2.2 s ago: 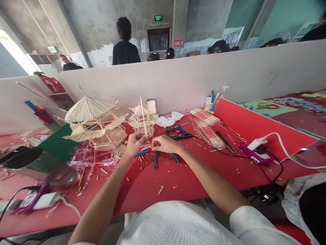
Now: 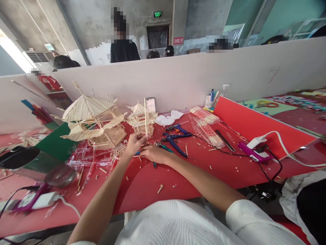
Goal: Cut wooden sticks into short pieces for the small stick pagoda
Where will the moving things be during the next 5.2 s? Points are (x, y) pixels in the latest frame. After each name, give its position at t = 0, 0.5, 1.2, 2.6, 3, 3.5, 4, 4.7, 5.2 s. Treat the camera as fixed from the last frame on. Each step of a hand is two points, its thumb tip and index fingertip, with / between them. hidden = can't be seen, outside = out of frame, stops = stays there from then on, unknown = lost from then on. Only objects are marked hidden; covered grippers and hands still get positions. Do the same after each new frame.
long wooden stick: (146, 117) (143, 117) (156, 127) (155, 127) (154, 125) (149, 124) (151, 124) (152, 124) (154, 125)
dark blue cutting pliers: (174, 141) (174, 141) (174, 145) (173, 142) (168, 135) (163, 134) (161, 135) (161, 136) (159, 137)
left hand: (149, 136)/(148, 136) (148, 135)/(146, 136) (154, 145)/(150, 145) (153, 145)/(150, 145) (152, 143)/(149, 143) (151, 139)/(148, 141) (151, 140)/(148, 141) (152, 142)/(149, 142) (154, 143)/(151, 144)
right hand: (142, 156)/(140, 160) (146, 153)/(146, 156) (167, 145)/(167, 137) (174, 147)/(173, 136) (172, 138)/(171, 134) (167, 136)/(166, 135) (165, 136)/(166, 136) (164, 137)/(164, 136) (162, 139)/(162, 138)

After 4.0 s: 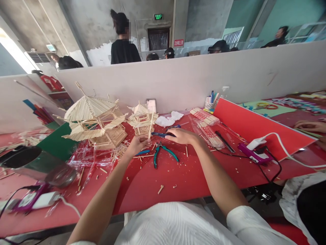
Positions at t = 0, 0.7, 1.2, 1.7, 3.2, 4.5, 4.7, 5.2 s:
left hand: (152, 140)/(149, 141) (153, 142)/(150, 143) (155, 144)/(151, 145) (154, 144)/(151, 145) (155, 145)/(152, 146) (155, 148)/(150, 145) (155, 146)/(151, 145) (157, 149)/(153, 150)

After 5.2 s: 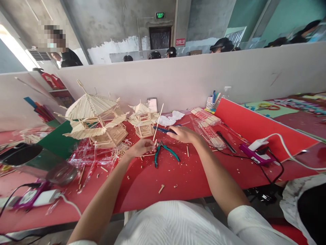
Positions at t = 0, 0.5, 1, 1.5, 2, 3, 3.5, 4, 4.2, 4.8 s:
long wooden stick: (158, 122) (155, 128) (152, 129) (151, 126) (150, 125) (153, 125) (158, 131) (159, 131) (162, 131) (166, 125)
dark blue cutting pliers: (165, 131) (162, 136) (160, 139) (159, 139) (156, 137) (159, 138) (169, 135) (175, 145) (179, 147) (179, 147)
left hand: (157, 149)/(154, 149) (154, 145)/(156, 142) (153, 142)/(157, 133) (153, 141)/(155, 133) (151, 140)/(153, 131) (152, 141)/(154, 136) (149, 142)/(154, 139) (147, 143)/(155, 139) (150, 142)/(157, 139) (147, 143)/(149, 139)
right hand: (167, 134)/(169, 133) (165, 137)/(169, 138) (163, 141)/(166, 140) (161, 140)/(166, 141) (158, 139)/(166, 140) (162, 139)/(171, 142) (170, 136)/(174, 134) (169, 141)/(171, 136) (161, 136)/(160, 134) (163, 124)/(164, 130)

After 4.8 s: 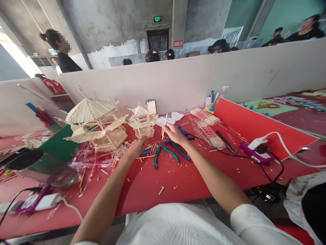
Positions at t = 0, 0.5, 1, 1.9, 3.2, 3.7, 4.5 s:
left hand: (146, 145)/(149, 140) (148, 147)/(150, 146) (151, 148)/(151, 148) (146, 141)/(145, 143) (156, 148)/(158, 148) (156, 148)/(157, 149) (153, 143)/(154, 140)

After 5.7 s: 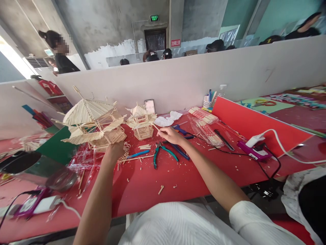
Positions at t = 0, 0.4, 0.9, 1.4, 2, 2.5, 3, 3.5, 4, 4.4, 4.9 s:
left hand: (121, 150)/(122, 147) (134, 150)/(135, 150) (143, 158)/(142, 159) (140, 150)/(141, 151) (144, 148)/(145, 149) (146, 148)/(145, 150) (152, 144)/(152, 143) (157, 144)/(155, 144) (159, 144)/(154, 142) stops
right hand: (158, 133)/(159, 137) (158, 131)/(158, 135) (159, 131)/(158, 124) (159, 131)/(157, 125) (159, 132)/(158, 129) (159, 132)/(158, 130) (156, 133)/(156, 131) (154, 136)/(154, 132) stops

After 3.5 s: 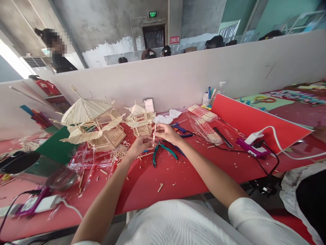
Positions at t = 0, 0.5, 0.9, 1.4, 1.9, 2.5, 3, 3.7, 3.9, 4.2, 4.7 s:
dark blue cutting pliers: (178, 149) (178, 149) (178, 149) (178, 149) (178, 149) (176, 144) (162, 134) (157, 135) stops
right hand: (153, 134)/(153, 130) (153, 135)/(153, 132) (152, 135)/(153, 132) (153, 135)/(153, 132) (153, 133)/(154, 131) (173, 150)/(176, 139) (169, 136)/(166, 134) (162, 137)/(157, 136) (161, 138)/(159, 139) (160, 140)/(159, 141) (159, 139)/(163, 144)

